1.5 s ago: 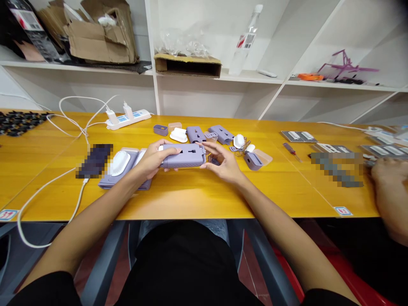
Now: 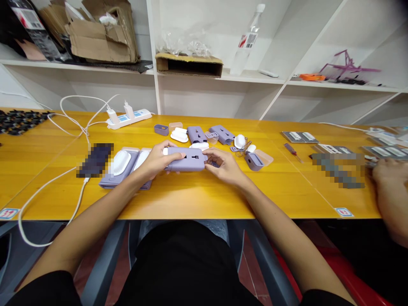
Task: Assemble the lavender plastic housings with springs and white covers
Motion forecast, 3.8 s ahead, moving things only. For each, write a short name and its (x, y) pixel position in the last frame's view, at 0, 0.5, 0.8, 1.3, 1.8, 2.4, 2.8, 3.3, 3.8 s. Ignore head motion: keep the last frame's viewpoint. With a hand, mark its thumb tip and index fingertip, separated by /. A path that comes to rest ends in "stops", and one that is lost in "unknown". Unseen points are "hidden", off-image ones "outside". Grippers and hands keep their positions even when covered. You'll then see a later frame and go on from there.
long lavender housing with white cover: (184, 159) (182, 159) (181, 160) (184, 163) (188, 166) (194, 168) (195, 167) (191, 163) (188, 154)
left hand: (189, 156)/(179, 150) (187, 155)/(177, 151) (186, 155)/(177, 152) (193, 159)/(179, 155) (195, 161)/(181, 157) (197, 164)/(186, 161) (200, 162)/(186, 159) (195, 158)/(183, 156) (189, 150)/(178, 148)
right hand: (204, 165)/(200, 155) (214, 152)/(214, 143) (220, 146)/(220, 147) (213, 154)/(212, 157) (211, 152)/(209, 155) (210, 151)/(208, 155) (212, 149)/(211, 152) (209, 149)/(205, 148) (210, 151)/(213, 143)

